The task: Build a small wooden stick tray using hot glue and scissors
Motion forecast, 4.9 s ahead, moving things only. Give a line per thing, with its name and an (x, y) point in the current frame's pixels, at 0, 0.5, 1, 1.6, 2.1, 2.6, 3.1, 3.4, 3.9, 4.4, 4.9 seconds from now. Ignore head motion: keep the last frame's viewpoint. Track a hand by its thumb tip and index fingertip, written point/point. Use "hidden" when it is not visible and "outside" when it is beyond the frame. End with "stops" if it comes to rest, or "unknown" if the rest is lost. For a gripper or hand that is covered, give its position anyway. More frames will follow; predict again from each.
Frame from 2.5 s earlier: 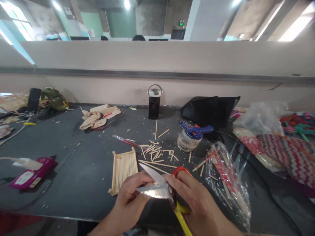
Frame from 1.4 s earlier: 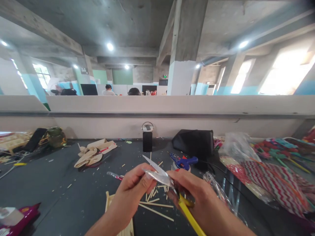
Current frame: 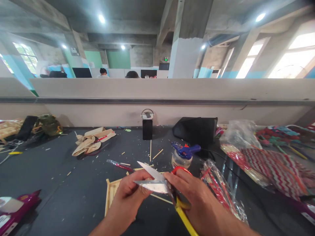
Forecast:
scissors with red and yellow handles: (173, 193) (178, 190) (172, 191) (178, 180) (170, 183) (169, 193) (169, 191) (170, 193) (172, 196) (174, 192) (169, 195)
short wooden stick: (154, 180) (144, 175) (141, 172) (153, 178) (153, 174) (147, 180) (146, 180) (148, 184) (147, 188) (147, 183) (147, 182)
left hand: (157, 184)/(156, 190) (143, 174)/(149, 185) (141, 172)/(143, 175) (146, 175)/(147, 177) (151, 182)/(158, 179) (146, 179)/(154, 179) (146, 184)/(150, 189) (148, 187)/(148, 198) (147, 193)/(149, 200) (148, 185)/(152, 187) (147, 188)/(149, 187)
right hand: (184, 201)/(162, 181) (168, 191)/(163, 185) (159, 195)/(157, 187) (166, 179)/(164, 168) (160, 184)/(154, 175) (170, 195)/(157, 182) (177, 195)/(158, 183) (179, 199)/(159, 190) (177, 200)/(161, 192) (175, 194)/(162, 184) (173, 198)/(159, 186)

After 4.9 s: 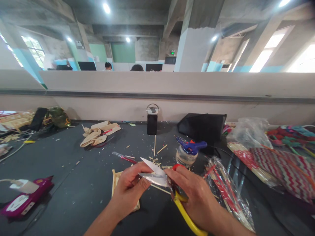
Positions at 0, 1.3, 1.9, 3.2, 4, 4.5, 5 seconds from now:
scissors with red and yellow handles: (173, 187) (175, 221) (166, 219) stops
short wooden stick: (154, 174) (131, 203) (121, 170) (124, 170) (124, 170) (122, 169) (121, 162)
left hand: (154, 179)/(155, 178) (128, 205)/(135, 195) (115, 176)/(115, 167) (117, 171)/(119, 174) (117, 171)/(119, 174) (116, 171)/(118, 174) (113, 169)/(115, 161)
right hand: (178, 191)/(164, 179) (164, 205)/(151, 194) (129, 166)/(130, 171) (132, 169)/(130, 166) (131, 168)/(131, 171) (129, 166)/(128, 168) (130, 160)/(129, 161)

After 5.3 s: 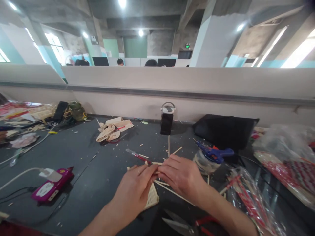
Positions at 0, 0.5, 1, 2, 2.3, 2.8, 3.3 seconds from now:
scissors with red and yellow handles: (194, 229) hidden hidden (193, 208) (194, 208) (195, 207) hidden
short wooden stick: (157, 164) (165, 178) (174, 187) (178, 192) (178, 194) (174, 190) (156, 176)
left hand: (154, 176)/(161, 172) (167, 179)/(169, 184) (177, 191)/(179, 191) (181, 195)/(184, 193) (182, 199)/(185, 197) (178, 194)/(179, 196) (159, 178)/(162, 177)

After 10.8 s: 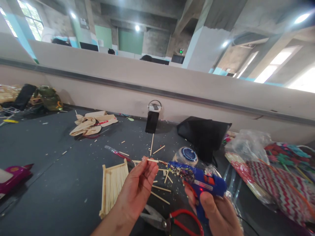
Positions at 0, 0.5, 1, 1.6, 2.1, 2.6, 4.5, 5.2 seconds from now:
short wooden stick: (153, 161) (153, 160) (153, 160) (153, 160) (152, 160) (152, 160) (148, 157) (131, 164)
blue hot glue gun: (199, 181) (199, 179) (198, 179) (198, 179) (198, 179) (197, 179) hidden (191, 155)
left hand: (146, 161)/(146, 159) (146, 161)/(146, 159) (146, 161)/(146, 159) (146, 161)/(146, 159) (146, 161)/(146, 159) (146, 161)/(146, 159) (143, 157)/(143, 157) (130, 160)/(129, 163)
right hand: (201, 192)/(189, 197) (198, 193)/(189, 201) (197, 191)/(190, 199) (198, 190)/(189, 191) (198, 191)/(188, 194) (197, 188)/(187, 188) unknown

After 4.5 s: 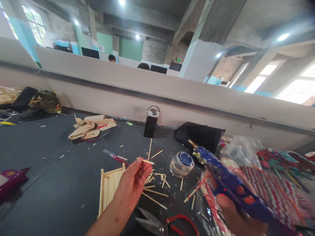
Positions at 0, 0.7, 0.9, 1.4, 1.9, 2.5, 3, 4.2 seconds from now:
short wooden stick: (147, 161) (131, 167) (131, 170) (122, 174) (111, 166) (113, 168) stops
blue hot glue gun: hidden (188, 159) (188, 160) (194, 163) stops
left hand: (142, 161)/(142, 160) (130, 163)/(129, 166) (129, 166)/(128, 169) (118, 170)/(118, 173) (110, 167)/(108, 168) (107, 173)/(108, 168) (105, 172)/(108, 170) (104, 173)/(107, 171)

